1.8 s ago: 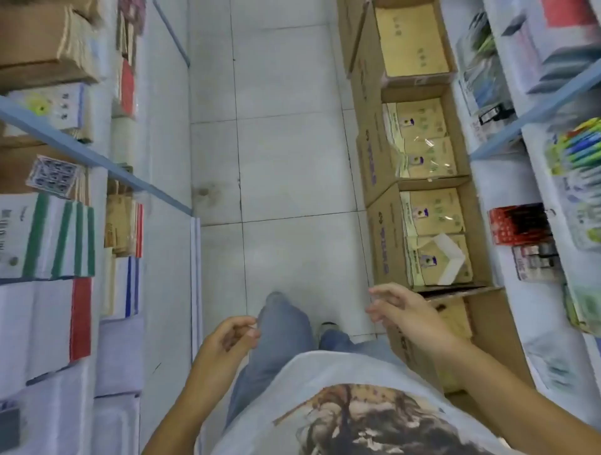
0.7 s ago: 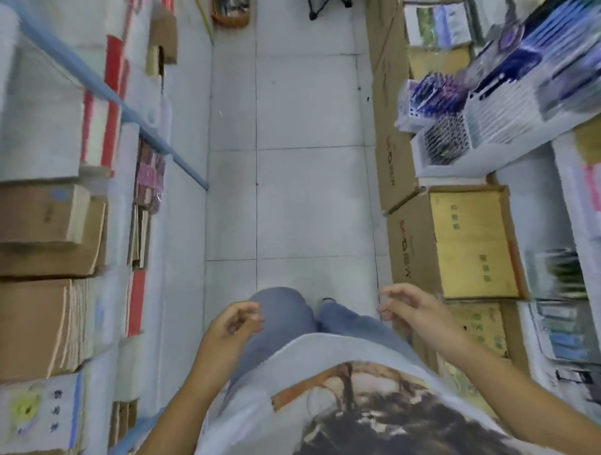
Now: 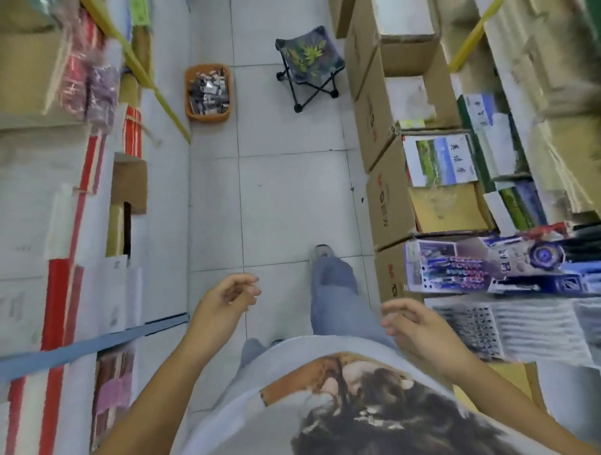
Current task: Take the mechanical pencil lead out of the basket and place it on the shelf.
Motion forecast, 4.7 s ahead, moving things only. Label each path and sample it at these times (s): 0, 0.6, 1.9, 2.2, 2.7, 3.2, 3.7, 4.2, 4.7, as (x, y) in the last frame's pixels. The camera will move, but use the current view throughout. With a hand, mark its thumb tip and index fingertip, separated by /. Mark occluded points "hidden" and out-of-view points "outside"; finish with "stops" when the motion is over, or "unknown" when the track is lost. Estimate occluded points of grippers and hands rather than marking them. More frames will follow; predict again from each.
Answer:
pencil lead case: hidden hidden hidden hidden hidden (202, 71) (202, 78) (195, 86) (197, 87)
left hand: (250, 290)/(256, 283) (219, 117)/(223, 109) outside outside (196, 13)/(190, 6) (212, 93)/(209, 97) (218, 100)/(206, 111) (212, 105)/(211, 106) (211, 105)/(209, 105)
right hand: (391, 320)/(383, 311) (321, 72)/(312, 70) outside outside outside (204, 69)/(201, 71) (208, 83)/(191, 73) (200, 88)/(191, 86) (203, 89)/(198, 88)

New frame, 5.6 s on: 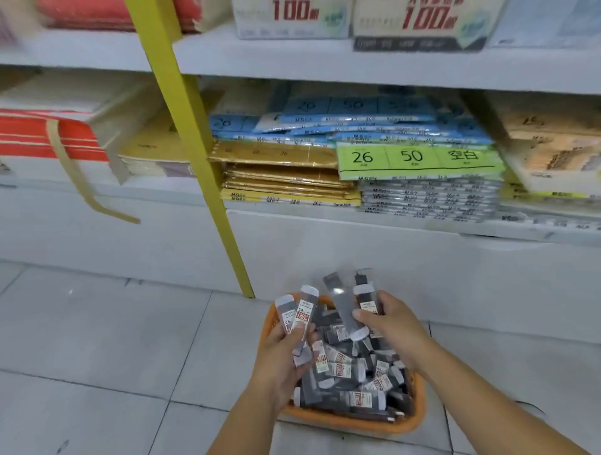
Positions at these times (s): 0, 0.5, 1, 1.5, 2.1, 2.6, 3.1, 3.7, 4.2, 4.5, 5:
pencil lead case: (367, 307) (375, 261) outside outside outside outside outside outside outside outside hidden
pencil lead case: (345, 306) (335, 251) outside outside outside outside outside outside outside outside outside
pencil lead case: hidden hidden hidden outside outside outside outside outside outside (208, 2) outside
pencil lead case: (303, 317) (288, 233) outside outside outside outside outside outside outside outside outside
left hand: (305, 326)/(308, 317) (343, 240)/(336, 219) outside outside outside outside outside outside outside outside outside
right hand: (351, 310)/(355, 302) (341, 253)/(348, 233) outside outside outside outside outside outside outside outside outside

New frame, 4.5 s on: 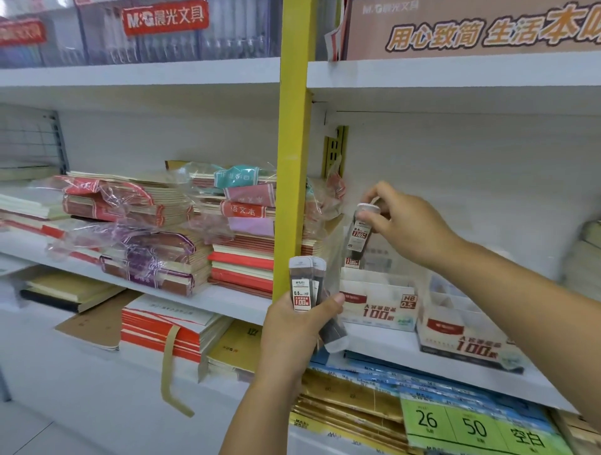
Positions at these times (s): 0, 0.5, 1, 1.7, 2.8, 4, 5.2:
pencil lead case: (360, 234) (352, 255) (356, 257) (356, 257) hidden hidden hidden
pencil lead case: (330, 322) (339, 329) (369, 310) (366, 311) (352, 248) hidden hidden
pencil lead case: (301, 293) (311, 294) (330, 304) (283, 291) (316, 291) (354, 246) (351, 255)
pencil lead case: hidden hidden hidden hidden hidden (311, 289) (376, 252)
left hand: (339, 290)/(332, 289) (354, 301)/(347, 300) (379, 320)/(370, 313) (325, 301)/(312, 277) (328, 304)/(328, 285) (316, 291)/(322, 282) (363, 305)/(359, 266)
right hand: (357, 212)/(362, 209) (359, 239)/(348, 236) (384, 290)/(375, 256) (377, 331)/(368, 284) (353, 234)/(354, 223) (349, 233)/(356, 217) (376, 233)/(377, 224)

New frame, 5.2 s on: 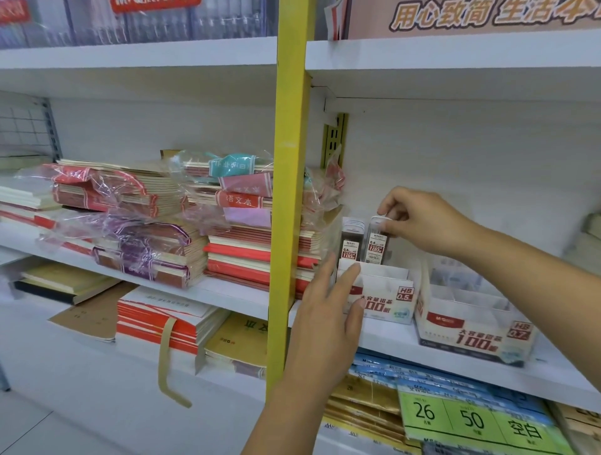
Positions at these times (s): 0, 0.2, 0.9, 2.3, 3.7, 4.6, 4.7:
pencil lead case: hidden hidden hidden outside (518, 420) (467, 391) (460, 390)
pencil lead case: hidden hidden hidden hidden (500, 448) (395, 389) (387, 381)
pencil lead case: hidden hidden hidden hidden (460, 427) (367, 380) (359, 374)
pencil lead case: hidden hidden hidden hidden (419, 401) (340, 353) (334, 348)
left hand: (363, 297)/(359, 258) (364, 297)/(362, 260) outside outside (473, 426)/(460, 405) (387, 376)/(380, 360) (382, 369)/(375, 352)
right hand: (376, 224)/(378, 215) (370, 230)/(371, 219) outside outside (522, 451)/(513, 436) (480, 414)/(482, 366) (480, 417)/(486, 376)

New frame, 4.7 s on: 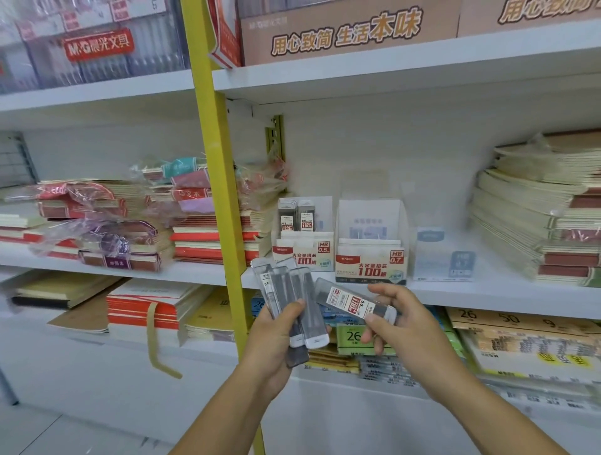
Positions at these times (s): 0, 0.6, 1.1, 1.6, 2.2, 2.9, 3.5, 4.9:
pencil lead case: (354, 302) (318, 193) (306, 220) (301, 220) (301, 220) (301, 220) hidden hidden
pencil lead case: (309, 308) (277, 264) (273, 259) (291, 267) (308, 291) (313, 234) (308, 219) (293, 216)
pencil lead case: (288, 306) (246, 255) (236, 248) (258, 263) (252, 279) (247, 262) (245, 254) (298, 211)
pencil lead case: hidden hidden hidden hidden (265, 270) (264, 252) (264, 246) (244, 239)
pencil lead case: (269, 290) (234, 247) (231, 242) (246, 253) (238, 268) (239, 252) (241, 246) (231, 225)
left hand: (303, 299)/(301, 290) (265, 254)/(260, 244) (263, 249)/(252, 238) (282, 262)/(275, 252) (272, 276)/(261, 267) (269, 262)/(265, 254) (270, 255)/(266, 249) (257, 234)/(259, 236)
right hand: (364, 315)/(364, 287) (324, 184)/(327, 167) (304, 202)/(304, 198) (286, 281)/(285, 252) (308, 308)/(302, 278) (325, 217)/(323, 201) (301, 202)/(299, 195) (309, 213)/(295, 175)

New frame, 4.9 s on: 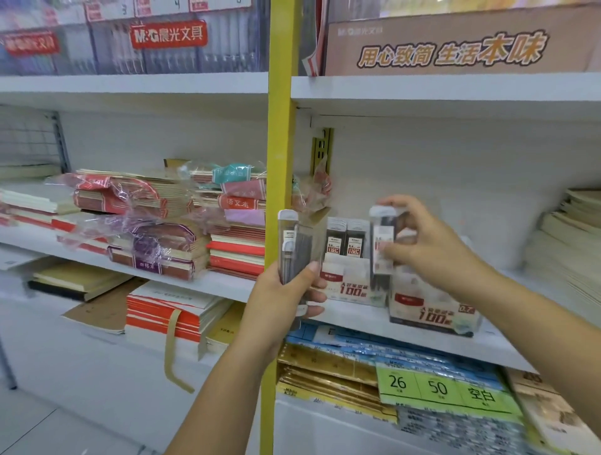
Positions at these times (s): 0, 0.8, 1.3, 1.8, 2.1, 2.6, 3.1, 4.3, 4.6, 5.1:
pencil lead case: (382, 249) (371, 245) (370, 244) (370, 243) (370, 243) hidden hidden hidden hidden hidden
pencil lead case: (302, 265) (321, 274) (343, 271) (348, 296) (358, 284) (372, 238) (370, 249) (370, 249) hidden hidden
pencil lead case: hidden (309, 283) (323, 285) (300, 286) (307, 283) (308, 289) (316, 289) (384, 220) (376, 238) (372, 245)
pencil lead case: (287, 247) (305, 253) (320, 257) (291, 261) (300, 255) (301, 255) (307, 259) (313, 269) (313, 272) (321, 270)
left hand: (316, 262)/(316, 262) (325, 275)/(332, 272) (348, 286)/(347, 276) (329, 284)/(325, 280) (323, 270)/(331, 278) (315, 275)/(323, 270) (321, 275)/(327, 267) (316, 280)/(327, 285) (318, 279)/(323, 281) (324, 278)/(329, 274)
right hand: (378, 246)/(372, 203) (369, 222)/(369, 221) (347, 251)/(342, 244) (366, 298)/(356, 284) (352, 280)/(336, 242) (374, 223)/(368, 211) (368, 218)/(363, 212) (386, 208)/(384, 192) (371, 225)/(376, 209) (362, 221)/(356, 218)

